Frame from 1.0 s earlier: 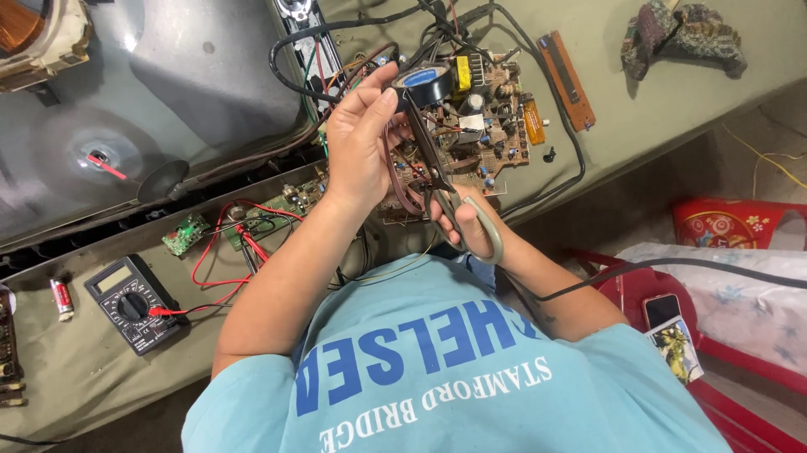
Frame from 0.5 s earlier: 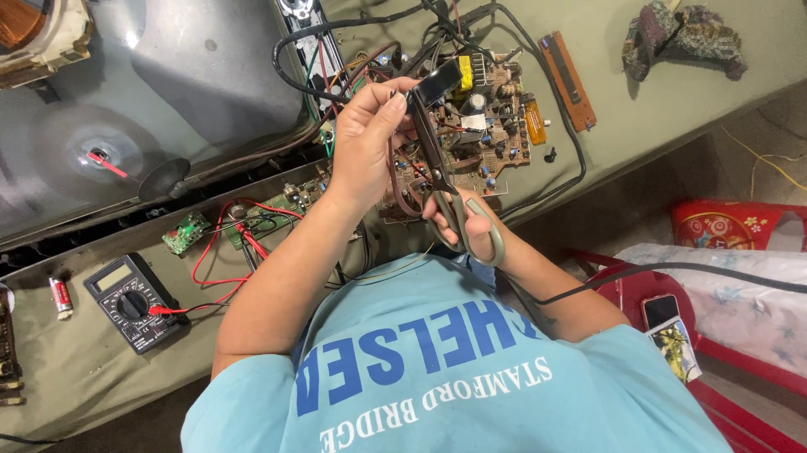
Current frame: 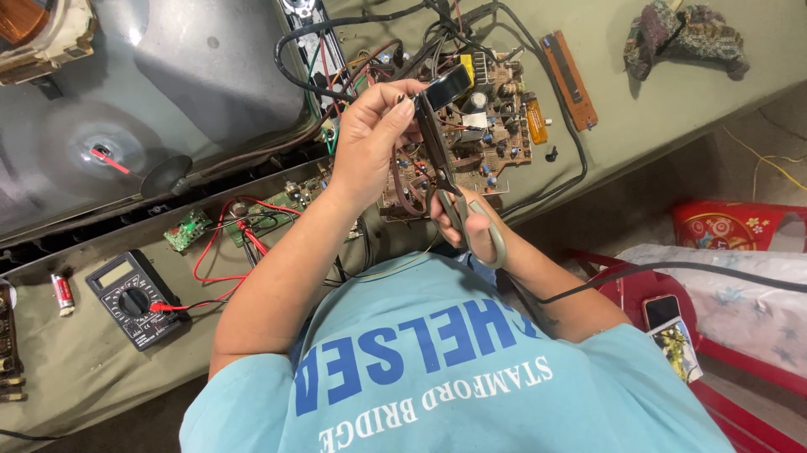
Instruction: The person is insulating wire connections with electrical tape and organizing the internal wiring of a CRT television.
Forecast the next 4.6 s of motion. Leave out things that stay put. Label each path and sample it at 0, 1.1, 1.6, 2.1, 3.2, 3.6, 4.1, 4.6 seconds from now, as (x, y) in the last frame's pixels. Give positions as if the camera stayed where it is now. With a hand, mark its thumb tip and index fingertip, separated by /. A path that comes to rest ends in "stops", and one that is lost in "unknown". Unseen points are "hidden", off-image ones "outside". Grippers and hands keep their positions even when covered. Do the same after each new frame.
metal scissors with pale handles: (446, 182) (451, 185) (455, 186) (455, 188) (549, 126) (603, 65) (593, 72) (593, 72)
roll of black electrical tape: (448, 87) (452, 92) (459, 96) (469, 102) (444, 104) (431, 95) (435, 95) (425, 99)
looped reddish-brown wire: (396, 180) (399, 180) (404, 179) (412, 176) (398, 180) (389, 175) (392, 184) (390, 192)
left hand: (411, 105)/(404, 122) (416, 112)/(413, 124) (421, 109)/(417, 122) (427, 112)/(423, 122) (409, 104)/(408, 116) (398, 105)/(399, 114) (409, 123)/(415, 121) (410, 128)/(406, 124)
right hand: (485, 220)/(433, 218) (492, 222)/(436, 218) (488, 220)/(440, 221) (500, 244)/(431, 216) (548, 128)/(529, 138) (585, 93)/(601, 82) (479, 90)/(482, 82) (416, 123)/(421, 114)

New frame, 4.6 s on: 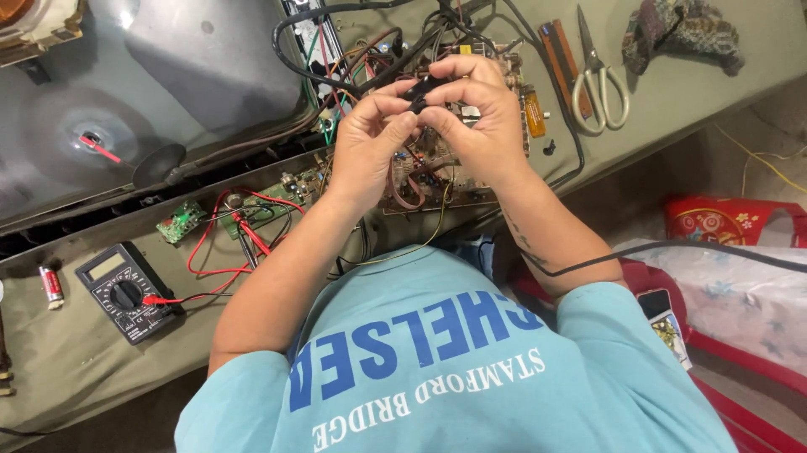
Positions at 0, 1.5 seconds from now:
left hand: (414, 117)/(409, 113) (417, 129)/(413, 133)
right hand: (420, 112)/(425, 103) (427, 129)/(423, 115)

